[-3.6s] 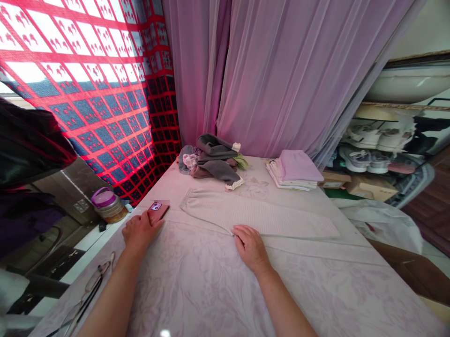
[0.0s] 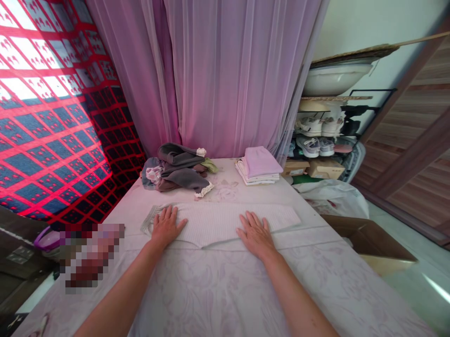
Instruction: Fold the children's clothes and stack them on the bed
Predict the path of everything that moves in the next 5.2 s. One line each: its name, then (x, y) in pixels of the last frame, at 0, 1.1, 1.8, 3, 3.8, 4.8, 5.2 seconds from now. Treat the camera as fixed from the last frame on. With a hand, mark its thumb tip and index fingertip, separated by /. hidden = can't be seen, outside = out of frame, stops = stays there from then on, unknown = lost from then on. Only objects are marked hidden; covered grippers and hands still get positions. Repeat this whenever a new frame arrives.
light gray ribbed pants: (218, 224) (221, 224) (201, 224) (199, 223) (208, 225) (224, 229) (225, 229)
left hand: (184, 220)/(176, 208) (207, 235)/(204, 221) (187, 224)/(193, 215) (195, 229)/(201, 221) (195, 228)/(200, 222) (248, 200)/(238, 204) (243, 204)/(243, 203)
right hand: (239, 229)/(239, 217) (291, 218)/(298, 218) (220, 215)/(219, 213) (212, 225)/(211, 221) (253, 228)/(252, 217) (253, 232)/(250, 225) (256, 233)/(248, 219)

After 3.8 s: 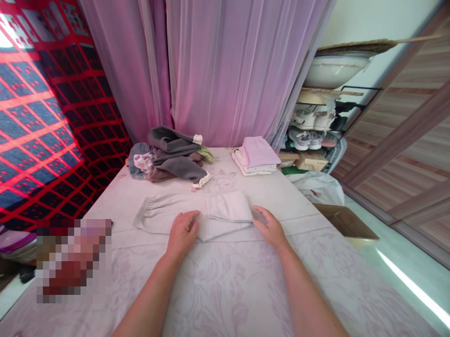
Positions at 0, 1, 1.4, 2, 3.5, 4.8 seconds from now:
light gray ribbed pants: (207, 217) (223, 220) (224, 221) (217, 218) (207, 212) (225, 222)
left hand: (195, 221)/(199, 214) (248, 191)/(236, 195) (242, 194)/(241, 194) (226, 197)/(220, 196) (249, 209)/(248, 197) (246, 193)/(242, 195)
right hand: (254, 218)/(252, 208) (254, 222)/(251, 215) (257, 223)/(248, 209) (248, 222)/(245, 216) (256, 217)/(251, 217) (255, 219)/(251, 217)

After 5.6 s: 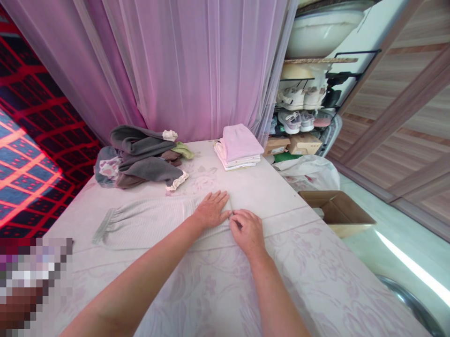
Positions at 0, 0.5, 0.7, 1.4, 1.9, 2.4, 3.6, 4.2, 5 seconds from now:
light gray ribbed pants: (183, 217) (178, 224) (178, 224) (172, 222) (164, 224) (159, 219) (139, 225) (154, 198) (187, 226)
left hand: (231, 212)/(229, 197) (236, 217)/(231, 200) (236, 217)/(230, 200) (220, 216)/(214, 199) (215, 206)/(211, 210) (143, 210)/(150, 206) (111, 225)/(105, 230) (135, 184)/(144, 184) (183, 217)/(181, 203)
right hand: (232, 219)/(229, 222) (242, 213)/(238, 213) (242, 214)/(237, 213) (231, 220)/(234, 226) (215, 221)/(215, 222) (213, 225)/(211, 225) (210, 231)/(208, 229) (219, 224)/(217, 222) (192, 218)/(193, 201)

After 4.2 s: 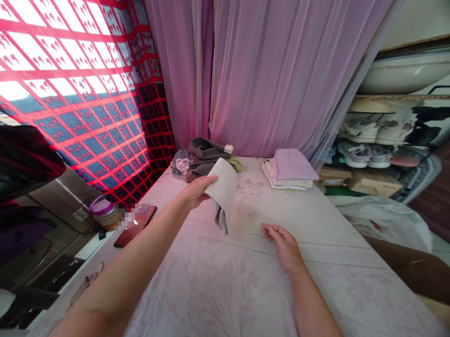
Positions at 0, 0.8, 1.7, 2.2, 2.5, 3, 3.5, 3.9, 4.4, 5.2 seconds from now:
light gray ribbed pants: (223, 190) (236, 222) (234, 225) (232, 221) (231, 219) (275, 199) (236, 225) (241, 229) (247, 222) (247, 226)
left hand: (217, 176)/(218, 178) (233, 214)/(232, 202) (232, 216)/(231, 204) (197, 196)/(199, 190) (196, 197)/(198, 190) (199, 197)/(200, 192) (206, 200)/(209, 195) (233, 237)/(239, 218) (235, 254)/(237, 241) (227, 218)/(228, 221)
right hand: (269, 228)/(264, 227) (242, 216)/(244, 203) (239, 220)/(241, 210) (250, 218)/(252, 220) (244, 221)/(244, 217) (281, 195)/(280, 185) (241, 214)/(241, 210) (251, 218)/(249, 209) (269, 218)/(278, 223) (277, 218)/(281, 215)

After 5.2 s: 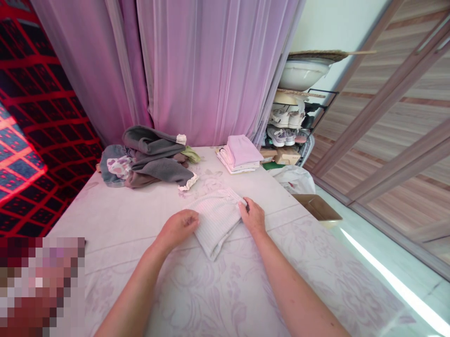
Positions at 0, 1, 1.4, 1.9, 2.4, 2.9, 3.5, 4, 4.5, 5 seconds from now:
light gray ribbed pants: (218, 221) (216, 220) (216, 220) (216, 220) (215, 219) (214, 220) (208, 224) (199, 222) (191, 221) (206, 218)
left hand: (197, 221)/(198, 223) (190, 217)/(187, 206) (189, 217)/(186, 206) (189, 217)/(186, 206) (189, 217)/(187, 206) (190, 217)/(186, 206) (192, 202)/(193, 202) (182, 203)/(180, 199) (151, 193)/(150, 190) (141, 189)/(140, 187)
right hand: (241, 203)/(243, 199) (240, 205)/(241, 201) (240, 205)/(242, 201) (240, 205)/(242, 201) (243, 203)/(245, 201) (240, 207)/(243, 204) (213, 203)/(214, 192) (203, 213)/(196, 209) (216, 221)/(212, 214) (269, 183)/(267, 184)

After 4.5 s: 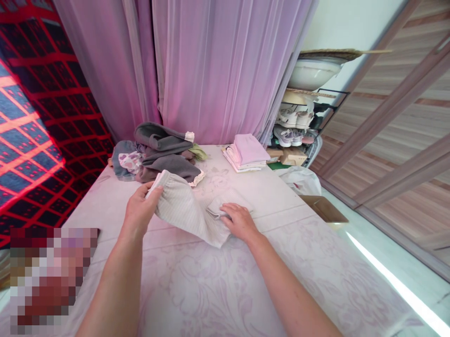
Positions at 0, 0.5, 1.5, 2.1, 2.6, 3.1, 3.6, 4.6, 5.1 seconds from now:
light gray ribbed pants: (200, 215) (214, 213) (212, 213) (205, 210) (221, 207) (226, 208) (220, 201) (212, 200) (207, 197)
left hand: (163, 186)/(161, 184) (154, 182)/(152, 180) (147, 199)/(140, 196) (163, 187)/(157, 178) (173, 185)/(171, 175) (170, 203)/(183, 194) (160, 187)/(156, 181) (150, 181)/(144, 178) (140, 178)/(136, 177)
right hand: (223, 217)/(218, 211) (277, 182)/(274, 183) (278, 203)/(293, 196) (203, 221)/(208, 193) (176, 203)/(182, 180) (177, 210)/(170, 196) (208, 237)/(204, 211) (243, 222)/(237, 211) (271, 197)/(267, 194)

